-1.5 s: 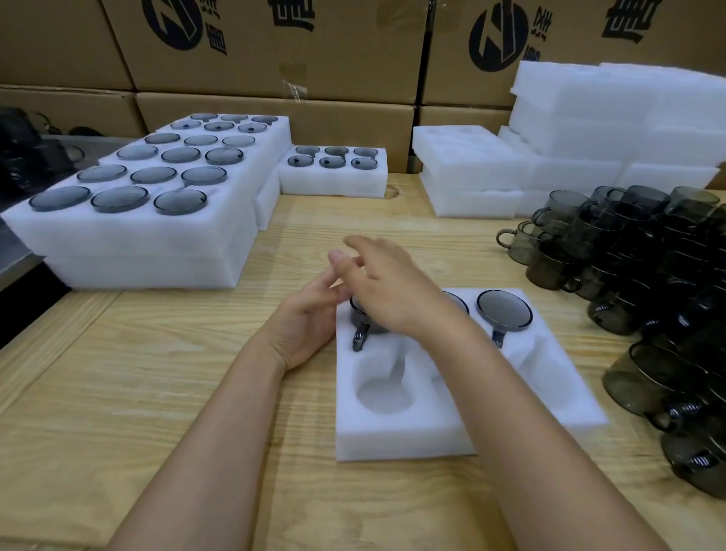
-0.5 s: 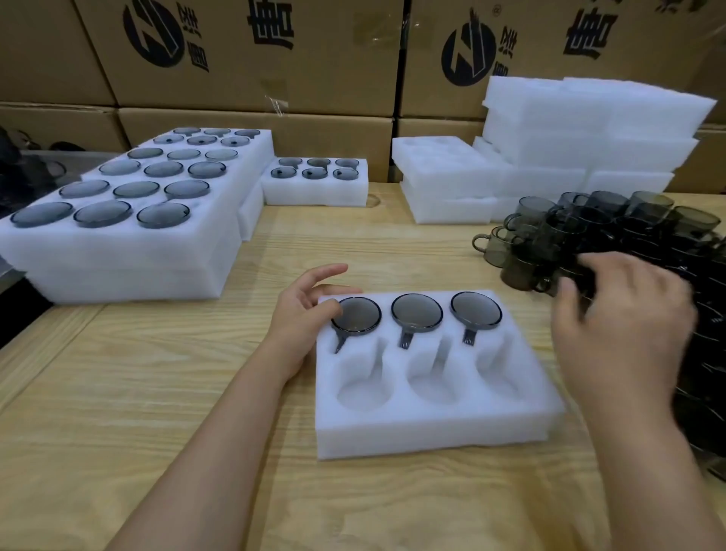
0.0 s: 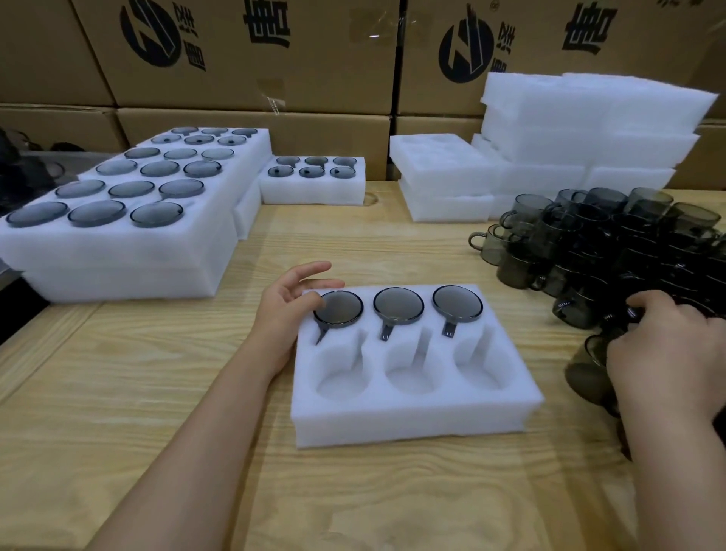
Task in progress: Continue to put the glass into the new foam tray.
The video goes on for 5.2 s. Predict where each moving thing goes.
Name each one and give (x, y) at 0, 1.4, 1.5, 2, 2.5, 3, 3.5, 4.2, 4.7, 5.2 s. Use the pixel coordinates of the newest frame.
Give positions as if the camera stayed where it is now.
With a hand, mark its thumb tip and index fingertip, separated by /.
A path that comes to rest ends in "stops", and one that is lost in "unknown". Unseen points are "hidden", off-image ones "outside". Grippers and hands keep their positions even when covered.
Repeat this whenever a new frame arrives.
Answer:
white foam tray: (412, 366) (415, 368) (415, 368) (415, 368) (415, 368) (415, 368) (415, 368) (403, 335) (403, 331) (398, 328)
smoked glass mug: (641, 324) (494, 307) (495, 314) (494, 344) (486, 354) (475, 363) (473, 367) (471, 334) stops
smoked glass mug: hidden hidden hidden hidden hidden hidden hidden (689, 286) (566, 279) (419, 314)
left hand: (320, 305)/(332, 269) (491, 346)/(486, 245) (497, 357)/(499, 269) (501, 386)/(501, 328) (467, 331)/(479, 308) (460, 325)/(464, 329) (447, 329)/(452, 311) (450, 369)/(480, 353) (463, 369)/(464, 304) (448, 331)/(398, 274)
right hand: (642, 346)/(642, 305) (483, 326)/(493, 263) (485, 335)/(495, 265) (465, 365)/(479, 318) (450, 371)/(455, 326) (463, 308)/(457, 276) (458, 322)/(451, 289) (663, 298)/(687, 285) (570, 267)/(573, 258) (416, 320)/(417, 297)

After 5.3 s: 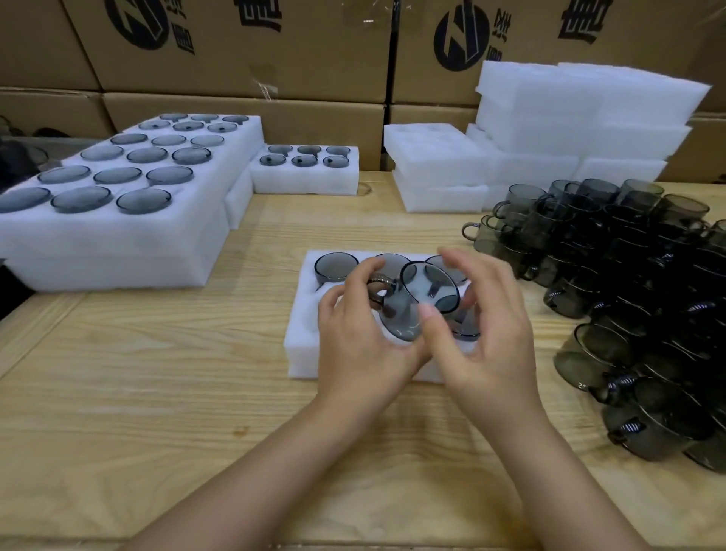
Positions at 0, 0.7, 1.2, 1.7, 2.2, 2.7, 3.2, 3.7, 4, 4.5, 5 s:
smoked glass mug: (417, 298) (418, 295) (398, 300) (396, 308) (395, 312) stops
smoked glass mug: (652, 420) (652, 420) (652, 420) (652, 420) (652, 420) (652, 420) (640, 410) (597, 420) (526, 409) (340, 270) (325, 256)
left hand: (450, 325)/(392, 257) (426, 321)/(420, 259) (389, 322)/(395, 256) (393, 318)/(395, 264) (369, 295)/(371, 258) (394, 309)/(389, 285) (395, 320)/(390, 308) (304, 272)/(296, 251) (320, 297)/(317, 257) (317, 274)/(326, 243) (321, 270)/(318, 243)
right hand: (418, 303)/(431, 255) (401, 312)/(428, 272) (392, 323)/(413, 266) (395, 330)/(416, 284) (362, 229)/(381, 206) (351, 278)/(364, 246) (628, 362)/(659, 363) (553, 435)/(596, 420) (482, 406)/(511, 398) (316, 256)/(323, 258) (338, 229)/(326, 217)

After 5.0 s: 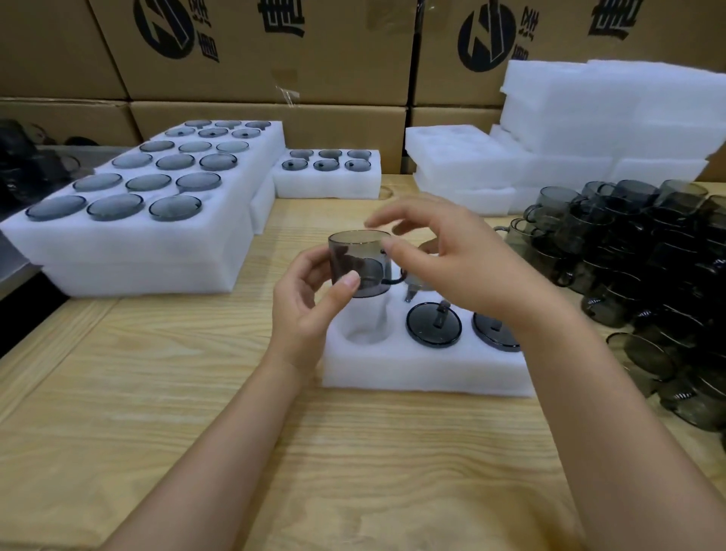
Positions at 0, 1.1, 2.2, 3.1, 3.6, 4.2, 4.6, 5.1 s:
white foam tray: (429, 327) (429, 327) (429, 325) (431, 324) (435, 325) (416, 307) (381, 289) (362, 169)
smoked glass mug: (499, 329) (499, 329) (499, 329) (499, 329) (499, 329) (482, 310) (447, 272) (409, 161)
smoked glass mug: (433, 325) (433, 325) (433, 325) (433, 325) (427, 317) (421, 308) (384, 277) (363, 158)
smoked glass mug: (361, 264) (368, 308) (364, 320) (367, 325) (372, 323) (357, 309) (320, 287) (317, 159)
left hand: (357, 278)/(351, 249) (353, 286)/(359, 256) (329, 275)/(328, 242) (313, 265)/(329, 257) (324, 260)/(362, 284) (348, 270)/(339, 261) (309, 263)/(319, 252) (279, 264)/(287, 254)
right hand: (376, 236)/(362, 224) (350, 340)/(334, 279) (307, 253)/(317, 232) (322, 273)/(352, 245) (387, 289)/(409, 287) (478, 268)/(478, 258) (472, 282)/(454, 276) (392, 169)/(399, 182)

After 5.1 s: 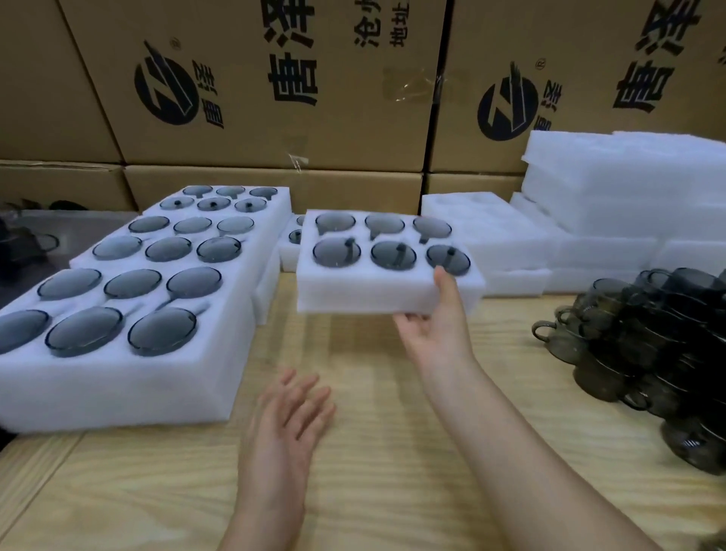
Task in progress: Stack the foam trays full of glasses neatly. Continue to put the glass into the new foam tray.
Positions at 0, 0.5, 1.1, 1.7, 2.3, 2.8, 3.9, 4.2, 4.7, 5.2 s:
white foam tray: (388, 261) (342, 207) (335, 218) stops
smoked glass mug: (448, 260) (379, 196) (375, 208) stops
smoked glass mug: (392, 256) (341, 198) (338, 207) stops
smoked glass mug: (337, 252) (304, 199) (301, 206) stops
white foam tray: (485, 231) (485, 231) (485, 229) (444, 319) (446, 462) (453, 476) (456, 494) (459, 496) (461, 489) (459, 489)
smoked glass mug: outside outside outside outside outside hidden (661, 511) (635, 430) (558, 441) (538, 452)
left hand: (290, 383)/(300, 369) (372, 422)/(382, 413) (368, 429)/(376, 410) (305, 382)/(312, 366) (359, 431)/(350, 373) (359, 446)/(363, 385) (365, 455)/(375, 393) stops
right hand: (425, 265)/(428, 272) (361, 194)/(373, 219) (424, 223)/(445, 213) (529, 409)/(529, 386) (604, 523)/(585, 451) outside (631, 510)/(629, 437) (594, 409)/(606, 358) (521, 419)/(523, 376) (461, 367)/(462, 330)

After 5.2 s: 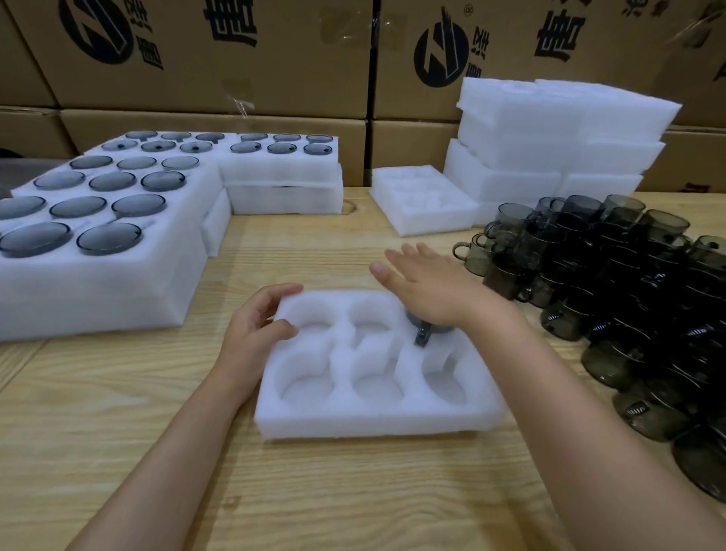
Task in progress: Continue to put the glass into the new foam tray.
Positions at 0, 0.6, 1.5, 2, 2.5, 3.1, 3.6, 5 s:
smoked glass mug: (571, 315) (571, 315) (530, 328) (529, 329) (402, 284) (371, 277) (368, 299) hidden
left hand: (295, 333)/(305, 291) (296, 332)/(305, 290) (297, 330)/(305, 289) (297, 330)/(305, 290) (327, 322)/(318, 252) (395, 289)/(353, 217) (354, 301)/(362, 260) (294, 294)/(304, 283)
right hand: (375, 263)/(385, 244) (379, 280)/(382, 295) (518, 313)/(532, 305) (499, 319)/(518, 304) (383, 284)/(367, 243) (405, 248)/(383, 248) (363, 286)/(367, 260) (301, 294)/(320, 282)

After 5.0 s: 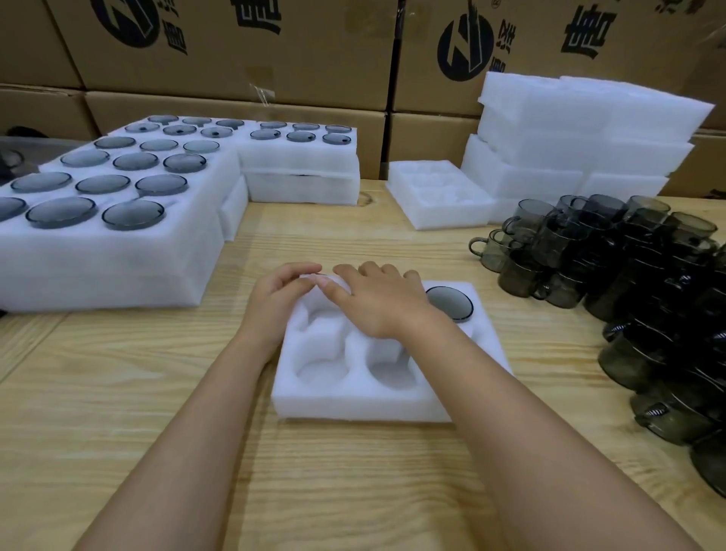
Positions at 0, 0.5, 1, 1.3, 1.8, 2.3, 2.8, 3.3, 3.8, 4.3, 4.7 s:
smoked glass mug: (552, 241) (552, 241) (557, 236) (523, 238) (405, 256) (384, 270) (393, 260) (361, 254) (354, 257) (333, 270) (328, 284)
left hand: (309, 280)/(320, 270) (305, 277)/(315, 273) (308, 279)/(318, 274) (309, 280)/(317, 274) (332, 286)/(325, 243) (382, 305)/(384, 254) (396, 316)/(377, 232) (382, 285)/(362, 236) (342, 271)/(355, 231) (314, 246)/(338, 243) (314, 258)/(332, 253)
right hand: (317, 279)/(335, 270) (342, 254)/(350, 244) (544, 246)/(568, 238) (505, 233)/(511, 237) (389, 261)/(397, 268) (365, 279)/(363, 266) (363, 276)/(378, 222) (394, 204)/(379, 203) (371, 261)/(362, 218) (328, 268)/(350, 227) (323, 284)/(336, 246)

